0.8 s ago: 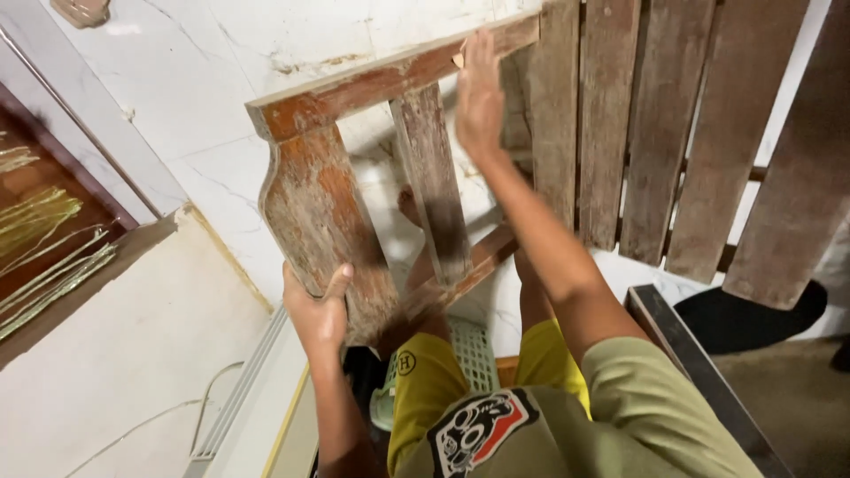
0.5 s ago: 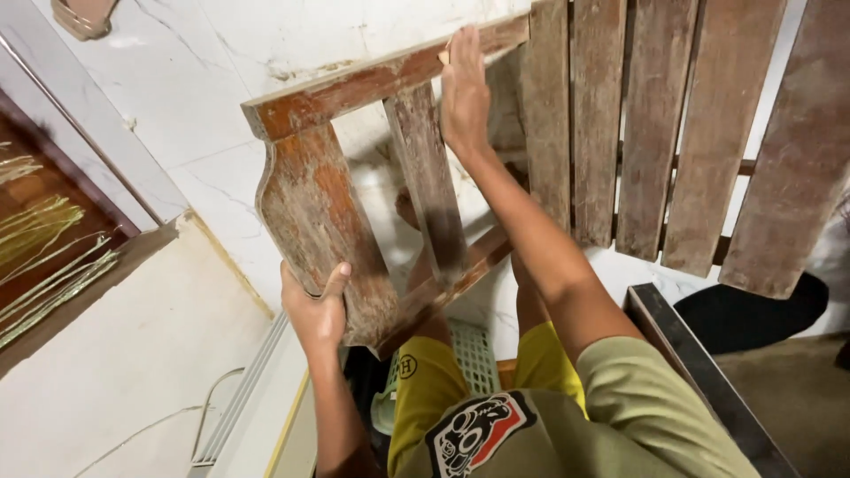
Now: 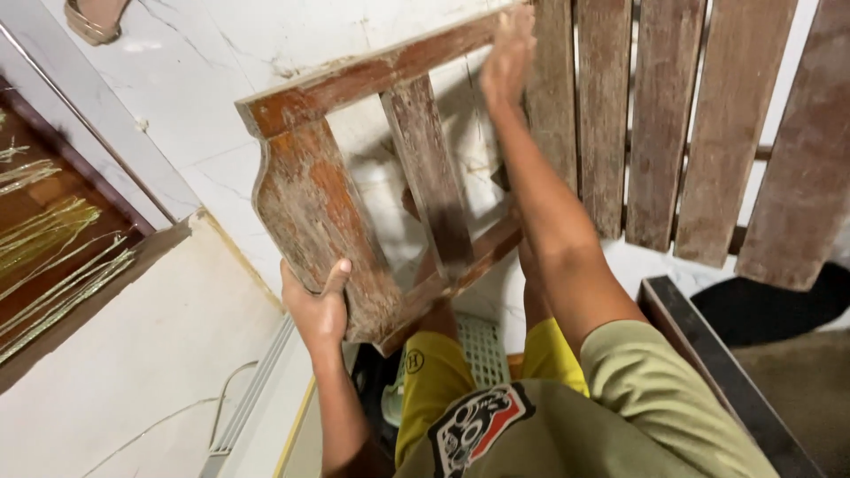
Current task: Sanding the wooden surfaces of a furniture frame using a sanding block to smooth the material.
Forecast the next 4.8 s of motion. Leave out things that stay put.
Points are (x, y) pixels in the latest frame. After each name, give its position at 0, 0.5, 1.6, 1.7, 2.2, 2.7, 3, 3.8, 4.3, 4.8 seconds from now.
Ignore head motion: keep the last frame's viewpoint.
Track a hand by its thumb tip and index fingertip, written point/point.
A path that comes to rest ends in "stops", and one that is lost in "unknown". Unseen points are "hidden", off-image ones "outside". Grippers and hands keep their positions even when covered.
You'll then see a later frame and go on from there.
wooden slatted chair: (555, 143) (558, 146) (545, 145) (541, 148) (538, 166) (536, 165) (518, 173) (506, 181) (509, 174) (521, 167)
small sanding block: (510, 27) (465, 41) (394, 79) (434, 49) (367, 83) (426, 56) (397, 60) (342, 79) (295, 114) (365, 81)
left hand: (343, 260)/(304, 243) (345, 264)/(306, 245) (340, 265)/(301, 251) (339, 265)/(304, 251) (336, 276)/(295, 256) (343, 270)/(289, 253) (334, 279)/(302, 262) (322, 288)/(299, 259) (330, 283)/(292, 258) (340, 275)/(284, 257)
right hand: (504, 34)/(521, 8) (467, 61)/(471, 30) (407, 84)/(410, 44) (435, 54)/(435, 40) (377, 97)/(383, 51) (421, 52)/(426, 53) (390, 53)/(380, 73) (323, 78)/(323, 62) (298, 109)/(286, 107) (368, 106)/(346, 94)

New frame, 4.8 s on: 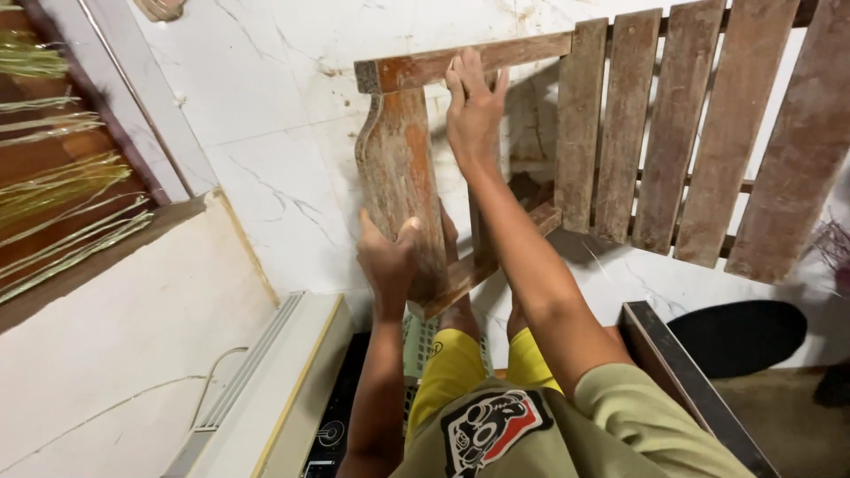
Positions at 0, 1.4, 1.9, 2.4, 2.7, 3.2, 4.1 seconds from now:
small sanding block: (458, 68) (420, 95) (386, 93) (428, 73) (405, 77) (415, 75) (456, 74)
right hand: (454, 88)/(442, 75) (421, 93)/(428, 66) (399, 89)/(399, 73) (417, 67)/(423, 48) (401, 70)/(414, 41) (409, 73)/(414, 49) (450, 74)/(454, 66)

